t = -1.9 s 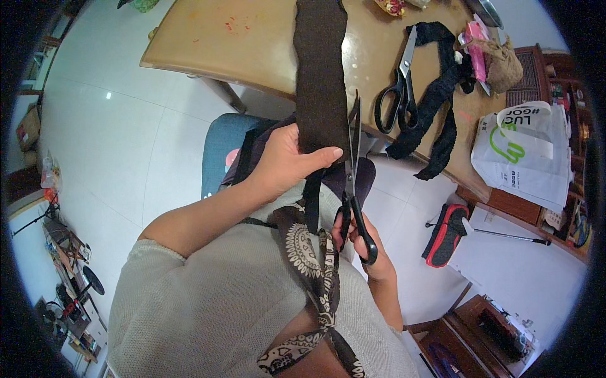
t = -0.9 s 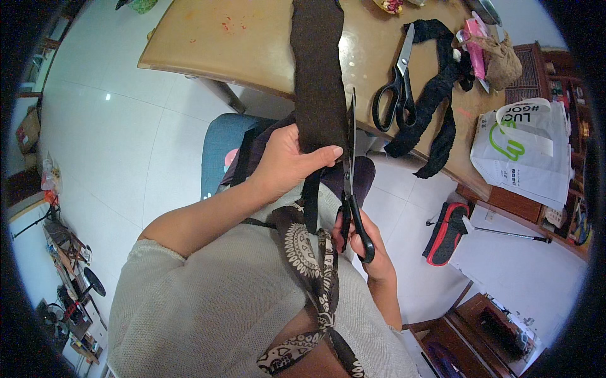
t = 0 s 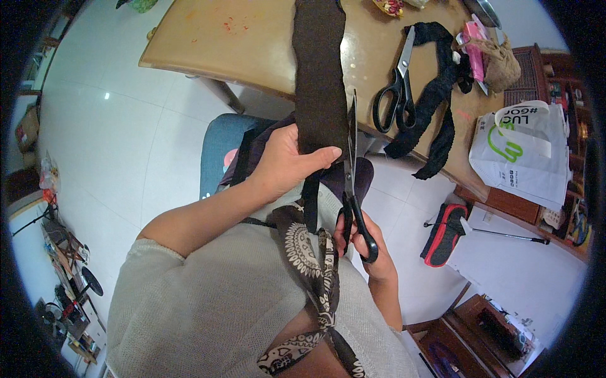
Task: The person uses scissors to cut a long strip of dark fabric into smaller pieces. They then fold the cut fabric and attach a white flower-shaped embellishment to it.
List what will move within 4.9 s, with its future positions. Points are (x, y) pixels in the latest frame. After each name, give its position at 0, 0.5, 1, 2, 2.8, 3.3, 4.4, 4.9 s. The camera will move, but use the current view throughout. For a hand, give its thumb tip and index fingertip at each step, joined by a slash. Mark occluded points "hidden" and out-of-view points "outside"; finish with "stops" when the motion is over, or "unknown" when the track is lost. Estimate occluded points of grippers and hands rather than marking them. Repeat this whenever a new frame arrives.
black-handled scissors: (349, 187) (350, 188) (349, 187) (350, 187) (353, 178) (350, 176) (351, 144) (348, 145)
right hand: (355, 239)/(341, 227) (354, 241)/(341, 227) (349, 240)/(341, 229) (350, 238)/(342, 231) (350, 222)/(347, 221) (344, 221)/(345, 220) (349, 183)/(340, 184) (354, 185)/(339, 187)

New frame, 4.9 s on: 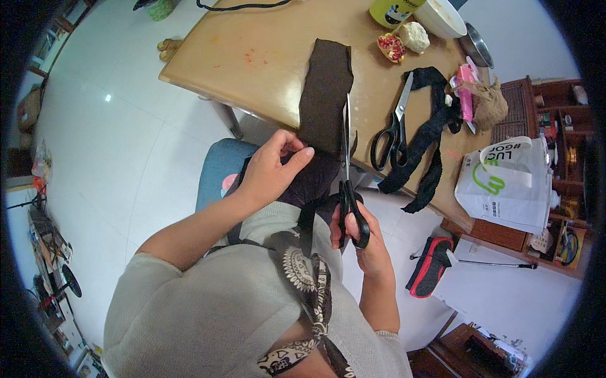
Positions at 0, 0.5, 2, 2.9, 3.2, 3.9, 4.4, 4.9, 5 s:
dark brown fabric strip: (323, 109) (322, 112) (322, 128) (321, 129) (321, 129) (321, 131) (320, 132) (320, 136) (320, 137)
black-handled scissors: (347, 180) (346, 185) (343, 203) (340, 203) (340, 203) (337, 204) (336, 205) (339, 204) (340, 203)
left hand: (306, 151)/(299, 146) (314, 148)/(308, 147) (323, 178)/(323, 167) (326, 180)/(329, 172) (325, 179)/(329, 173) (327, 182)/(329, 177) (327, 184)/(328, 178) (326, 187)/(329, 180) (326, 189)/(330, 182)
right hand: (350, 215)/(336, 217) (348, 224)/(338, 224) (345, 242)/(337, 241) (341, 243)/(331, 240) (343, 243)/(331, 242) (334, 243)/(327, 241) (329, 244)/(323, 242) (336, 242)/(330, 242) (336, 241)/(330, 241)

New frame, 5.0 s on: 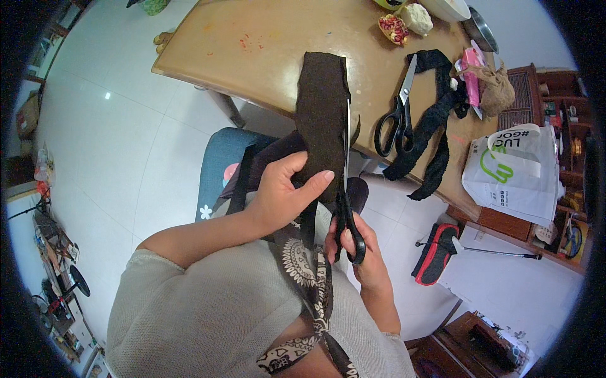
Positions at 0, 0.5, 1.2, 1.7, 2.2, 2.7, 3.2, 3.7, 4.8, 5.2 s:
dark brown fabric strip: (321, 123) (320, 124) (321, 127) (320, 128) (320, 130) (320, 130) (322, 133) (323, 135) (325, 139) (324, 142)
black-handled scissors: (344, 192) (346, 189) (349, 182) (350, 182) (355, 175) (356, 175) (360, 171) (362, 164) (363, 155) (362, 153)
left hand: (329, 177)/(333, 170) (327, 179)/(331, 169) (325, 181)/(329, 170) (324, 182)/(329, 169) (324, 184)/(328, 171) (323, 187)/(328, 172) (326, 189)/(328, 177) (327, 193)/(330, 182) (329, 199)/(327, 192) (325, 201)/(329, 190)
right hand: (340, 231)/(334, 231) (341, 230)/(338, 232) (348, 222)/(344, 226) (347, 224)/(344, 226) (354, 215)/(351, 221) (352, 215)/(354, 219) (354, 213)/(358, 217) (357, 206)/(362, 212) (358, 195)/(365, 203) (356, 194)/(365, 201)

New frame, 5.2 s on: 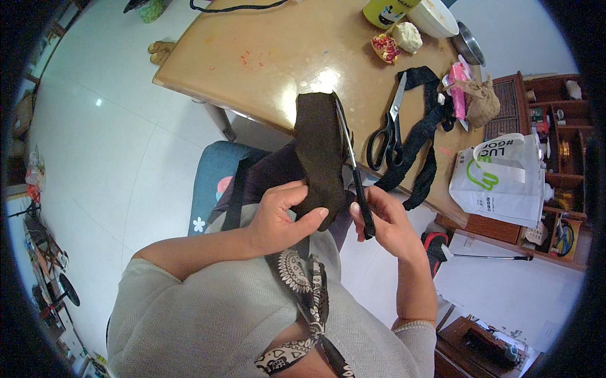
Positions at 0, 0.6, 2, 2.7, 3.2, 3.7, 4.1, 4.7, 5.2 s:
dark brown fabric strip: (319, 157) (317, 158) (357, 88) (294, 74) (309, 85) (308, 79) stops
black-handled scissors: (355, 167) (353, 164) (440, 87) (385, 73) (384, 75) (379, 127) (362, 168) (337, 181) (334, 184)
left hand: (321, 212)/(324, 202) (323, 211)/(318, 205) (350, 60)/(374, 68) (267, 27)/(271, 26) (328, 21)/(344, 9) (308, 81)/(321, 50) (295, 90)/(304, 63) (275, 147)/(301, 130) (266, 137)/(268, 135)
right hand: (350, 206)/(358, 212) (350, 202)/(354, 207) (399, 117)/(409, 101) (346, 143)/(366, 121) (349, 116)/(360, 113) (339, 182)/(352, 170) (331, 219)/(343, 209) (325, 227)/(322, 221) (324, 225)/(322, 221)

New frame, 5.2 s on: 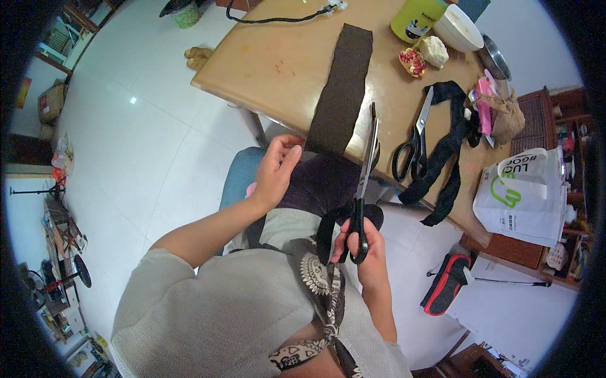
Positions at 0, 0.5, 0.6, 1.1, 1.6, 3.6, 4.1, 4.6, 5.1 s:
black-handled scissors: (360, 194) (351, 212) (348, 214) (344, 215) (342, 212) (338, 213) (337, 215) (342, 210) (346, 200)
left hand: (297, 145)/(300, 144) (324, 150)/(329, 155) (327, 152)/(332, 155) (336, 154)/(337, 154) (343, 164)/(338, 154) (345, 165)/(341, 152) unknown
right hand: (346, 233)/(345, 229) (340, 254)/(336, 248) (343, 254)/(333, 250) (346, 261)/(328, 250) (344, 255)/(325, 247) (330, 255)/(323, 252) (328, 256)/(322, 254) (335, 251)/(326, 249) (334, 238)/(330, 240)

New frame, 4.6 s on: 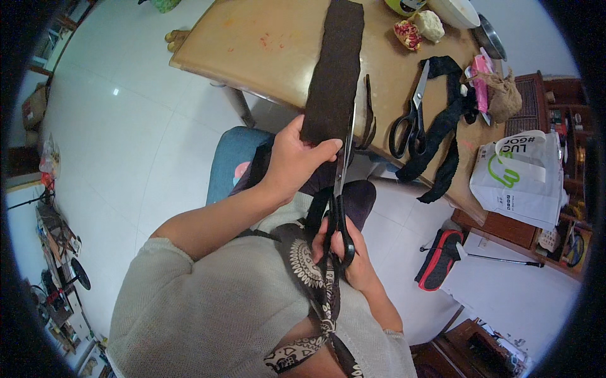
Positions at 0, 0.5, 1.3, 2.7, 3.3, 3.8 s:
black-handled scissors: (338, 189) (342, 178) (341, 179) (341, 168) (342, 173) (348, 157)
left hand: (339, 144)/(333, 127) (340, 145)/(334, 128) (339, 145)/(334, 127) (337, 155)/(334, 133) stops
right hand: (333, 234)/(323, 230) (331, 219)/(327, 221) (330, 219)/(324, 221) (329, 206)/(322, 211) (332, 206)/(325, 214) (342, 188)/(329, 197)

